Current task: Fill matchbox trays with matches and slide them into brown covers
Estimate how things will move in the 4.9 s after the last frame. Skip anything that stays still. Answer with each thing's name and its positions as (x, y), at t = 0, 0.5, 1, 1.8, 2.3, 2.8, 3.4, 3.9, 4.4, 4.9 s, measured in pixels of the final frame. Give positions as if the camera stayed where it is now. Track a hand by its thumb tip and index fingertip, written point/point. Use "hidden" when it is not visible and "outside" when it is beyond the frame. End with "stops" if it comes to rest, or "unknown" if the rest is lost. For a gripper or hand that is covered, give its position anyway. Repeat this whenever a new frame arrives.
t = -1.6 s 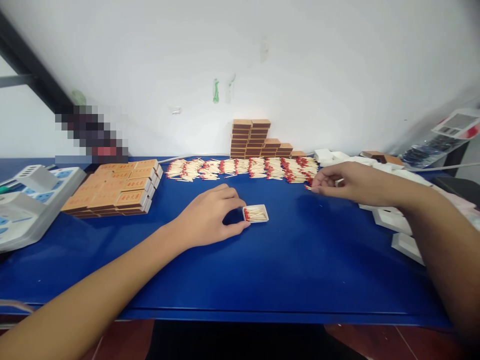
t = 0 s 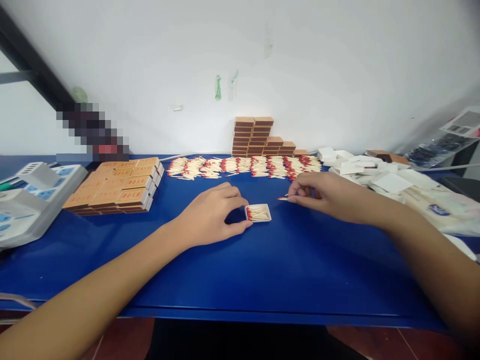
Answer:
small bunch of red-tipped matches: (285, 198) (262, 214) hidden hidden hidden hidden hidden hidden hidden hidden
small bunch of red-tipped matches: hidden hidden hidden hidden hidden (322, 187) (291, 195) (261, 211) hidden hidden
right hand: (286, 200)/(294, 204) (269, 215)/(269, 218) (283, 197)/(282, 199) (324, 189)/(325, 190) (323, 191)/(328, 190) (321, 191)/(328, 191) (292, 195)/(298, 198) (267, 210)/(266, 213) (269, 209)/(271, 213) (290, 188)/(291, 192)

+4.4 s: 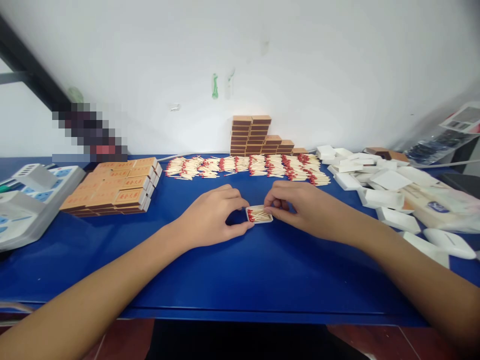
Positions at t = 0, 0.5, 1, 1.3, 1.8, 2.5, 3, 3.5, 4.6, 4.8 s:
small bunch of red-tipped matches: hidden hidden hidden (317, 184) (302, 187) (303, 193) (297, 195) (265, 203) hidden hidden
right hand: (267, 208)/(269, 212) (288, 187)/(288, 190) (324, 183)/(323, 187) (320, 185)/(322, 186) (305, 192)/(312, 192) (302, 198)/(310, 197) (297, 200)/(308, 202) (269, 203)/(273, 208) (288, 195)/(297, 200) (289, 199)/(298, 203)

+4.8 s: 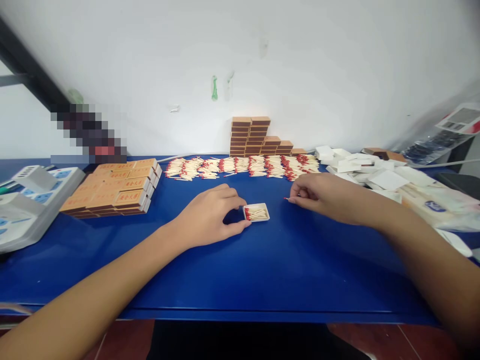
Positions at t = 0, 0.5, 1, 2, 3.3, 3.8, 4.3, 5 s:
red-tipped match: (289, 199) (292, 196) (258, 208) hidden hidden hidden hidden hidden
red-tipped match: hidden hidden hidden hidden (274, 196) (258, 210) hidden hidden
right hand: (288, 199)/(297, 203) (291, 194)/(300, 200) (261, 206)/(263, 211) (260, 212)/(261, 215) (278, 197)/(283, 202) (262, 210)/(267, 214) (263, 207)/(267, 211) (262, 207)/(268, 210)

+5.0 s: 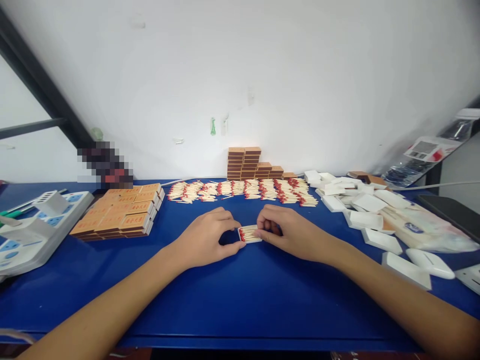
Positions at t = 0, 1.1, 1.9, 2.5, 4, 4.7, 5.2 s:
small bunch of red-tipped matches: hidden (307, 206) (290, 207) (303, 208) (255, 230) hidden hidden
right hand: (258, 230)/(263, 233) (313, 206)/(313, 206) (296, 211)/(300, 214) (306, 211)/(310, 212) (261, 228)/(264, 232) (254, 227)/(256, 230) (303, 186)/(307, 192)

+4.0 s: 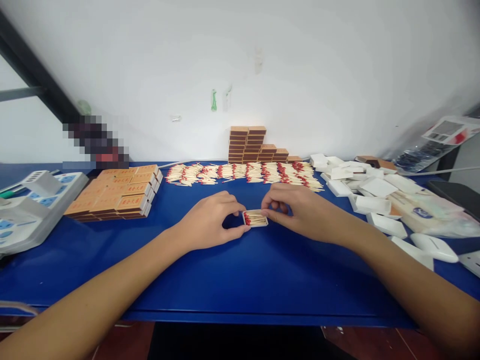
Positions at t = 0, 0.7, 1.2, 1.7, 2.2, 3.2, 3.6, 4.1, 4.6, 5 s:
white matchbox tray: (255, 218) (250, 216) (244, 214) (239, 209) (239, 209) (231, 192) (235, 192) stops
brown matchbox cover: (282, 150) (282, 150) (282, 150) (282, 150) (282, 150) (266, 169) (253, 183) stops
left hand: (247, 227)/(248, 216) (242, 224)/(242, 215) (240, 223)/(238, 211) (234, 218)/(233, 208) (234, 218)/(233, 207) (228, 202)/(223, 194) (232, 202)/(227, 191) (233, 201)/(229, 188) (237, 206)/(235, 191) (236, 202)/(233, 191)
right hand: (263, 211)/(265, 215) (255, 209)/(257, 213) (309, 168)/(311, 174) (324, 163)/(328, 169) (308, 159)/(312, 165) (267, 162)/(280, 176) (252, 179)/(264, 190) (253, 181)/(264, 195) (252, 179)/(247, 180) (257, 173)/(261, 181)

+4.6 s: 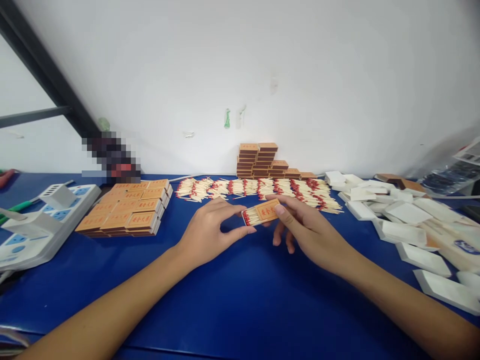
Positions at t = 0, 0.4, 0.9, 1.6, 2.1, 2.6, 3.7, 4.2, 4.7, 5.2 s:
brown matchbox cover: (268, 211) (268, 210) (276, 205) (271, 206) (270, 206) (269, 208) (268, 207) (269, 208) (269, 209) (266, 212)
left hand: (252, 231)/(250, 214) (251, 227)/(248, 214) (247, 222)/(243, 212) (251, 224)/(245, 213) (249, 224)/(255, 204) (249, 225)/(261, 213) (246, 220)/(251, 199) (245, 220)/(258, 213) (244, 220)/(259, 216) (252, 227)/(259, 209)
right hand: (271, 205)/(261, 201) (276, 198)/(277, 203) (277, 198)/(284, 213) (275, 199)/(276, 213) (272, 199)/(275, 215) (272, 200)/(273, 216) (273, 203)/(265, 202) (274, 200)/(267, 206) (273, 201)/(268, 210) (273, 204)/(259, 202)

